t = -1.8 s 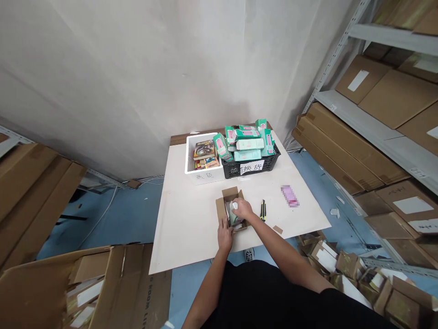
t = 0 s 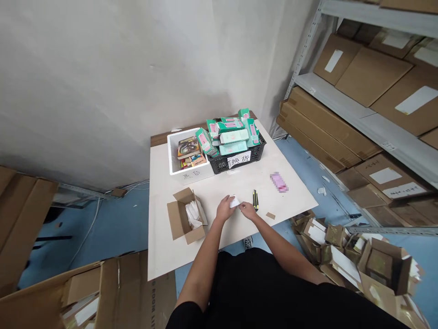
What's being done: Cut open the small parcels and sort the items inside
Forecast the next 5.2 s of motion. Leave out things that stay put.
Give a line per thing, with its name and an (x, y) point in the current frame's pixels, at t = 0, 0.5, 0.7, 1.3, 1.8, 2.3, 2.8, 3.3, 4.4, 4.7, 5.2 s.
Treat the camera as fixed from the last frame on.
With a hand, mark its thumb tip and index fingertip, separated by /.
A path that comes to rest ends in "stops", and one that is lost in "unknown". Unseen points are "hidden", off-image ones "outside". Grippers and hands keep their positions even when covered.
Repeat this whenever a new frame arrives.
light green bottle: hidden hidden hidden (229, 203) (231, 189) (231, 192) (225, 192) (222, 193) (226, 186) (227, 185) (229, 189)
right hand: (239, 205)/(237, 207) (231, 207)/(233, 196) (235, 202)/(233, 192) (229, 209)/(230, 202) (231, 189)/(232, 180) (231, 187)/(232, 178) (227, 208)/(227, 178) (226, 209)/(225, 180) (227, 203)/(234, 175) (228, 204)/(236, 175) (231, 206)/(233, 182)

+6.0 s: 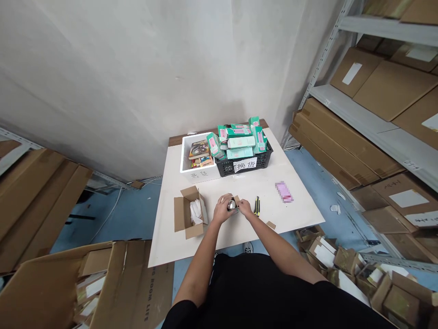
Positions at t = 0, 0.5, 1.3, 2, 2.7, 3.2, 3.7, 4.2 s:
green and white product box: (233, 207) (228, 202) (230, 205) (227, 197) (225, 120) (235, 115) (234, 124) (236, 124)
left hand: (235, 210)/(233, 199) (229, 202)/(227, 198) (228, 210)/(231, 204) (229, 201)/(225, 193) (230, 132)/(222, 117) (231, 116)/(222, 109) unknown
right hand: (237, 201)/(239, 206) (233, 208)/(232, 202) (236, 208)/(233, 204) (228, 201)/(231, 197) (234, 131)/(233, 122) (243, 121)/(244, 113) (244, 128)/(241, 121) (247, 129)/(243, 121)

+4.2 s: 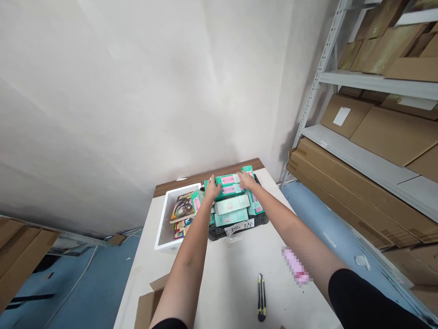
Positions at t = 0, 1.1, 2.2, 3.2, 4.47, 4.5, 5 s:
open cardboard parcel with white padding: (151, 303) (176, 318) hidden hidden hidden hidden hidden
green and white product box: (227, 180) (238, 184) (238, 184) (238, 184) hidden hidden hidden
left hand: (221, 184)/(214, 175) outside unknown
right hand: (241, 183)/(236, 174) outside unknown

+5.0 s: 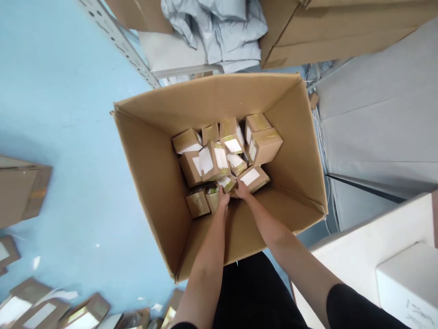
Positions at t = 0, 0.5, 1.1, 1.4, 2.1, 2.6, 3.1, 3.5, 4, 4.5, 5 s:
small taped parcel with white label: (227, 184) (226, 197) (208, 212) (212, 213) (204, 207) stops
flat parcel with large white label: (214, 161) (214, 161) (214, 161) (214, 161) (217, 164) (219, 166) (206, 239) (213, 234) (218, 228) stops
plain brown cardboard parcel: (266, 145) (266, 145) (266, 145) (266, 145) (266, 145) (266, 145) (266, 145) (266, 145) (266, 145) (261, 145) (254, 149)
left hand: (232, 192)/(222, 183) (237, 208)/(228, 202) (203, 212)/(201, 203) (206, 212)/(203, 202) (222, 178)/(209, 169) (221, 186)/(219, 184) (210, 238)/(209, 240) (204, 218)/(201, 207) (231, 180)/(225, 155) (263, 154)/(258, 133) (263, 154)/(254, 136)
right hand: (233, 188)/(234, 179) (239, 194)/(243, 190) (220, 206)/(218, 195) (225, 183)/(226, 169) unknown

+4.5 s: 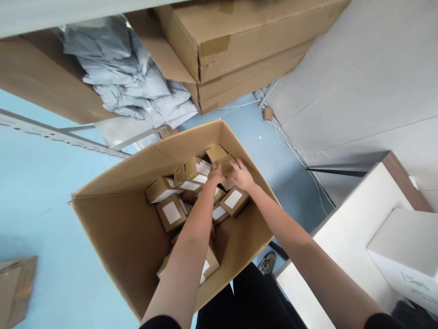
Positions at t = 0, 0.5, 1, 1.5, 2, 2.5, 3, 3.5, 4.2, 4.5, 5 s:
plain brown cardboard parcel: (228, 171) (226, 174) (236, 205) (233, 195) (232, 199) (232, 199) (232, 199) (232, 199) (232, 199) hidden hidden
labeled parcel with yellowish tape: (216, 154) (216, 154) (216, 154) (216, 154) (219, 159) (213, 164) (213, 163) (212, 164) (218, 185) (265, 224) outside
right hand: (231, 178)/(229, 163) (236, 184)/(239, 173) (242, 201)/(243, 191) (237, 196)/(236, 180) (227, 172)/(225, 156) unknown

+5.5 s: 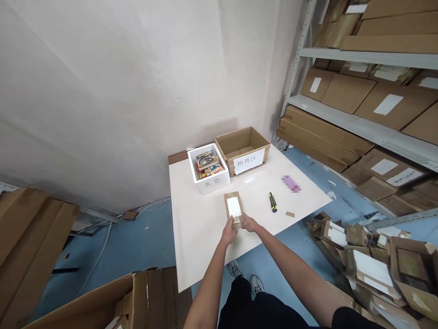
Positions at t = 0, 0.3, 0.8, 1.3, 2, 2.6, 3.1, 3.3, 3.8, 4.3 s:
black and yellow utility knife: (272, 202) (272, 202) (272, 202) (273, 201) hidden hidden (266, 200) (259, 199) (259, 202) (259, 205)
labeled parcel with yellowish tape: (234, 208) (232, 208) (232, 207) (242, 202) (242, 202) (241, 202) (243, 202) (242, 204) (238, 204) (237, 205)
left hand: (238, 228)/(234, 213) (228, 220)/(228, 206) (227, 217)/(228, 196) (243, 214)/(230, 198) (245, 215)/(232, 198) (246, 214)/(233, 198) (245, 214)/(234, 198) (246, 213)/(232, 202) (244, 210)/(240, 202) (243, 210)/(240, 202)
right hand: (242, 226)/(237, 212) (242, 223)/(240, 211) (254, 212)/(252, 198) (272, 200)/(275, 196) (239, 199)/(232, 193) (250, 213)/(243, 204) (263, 205)/(262, 197) (253, 202)/(258, 194) (254, 196)/(256, 199) (252, 198)/(257, 204)

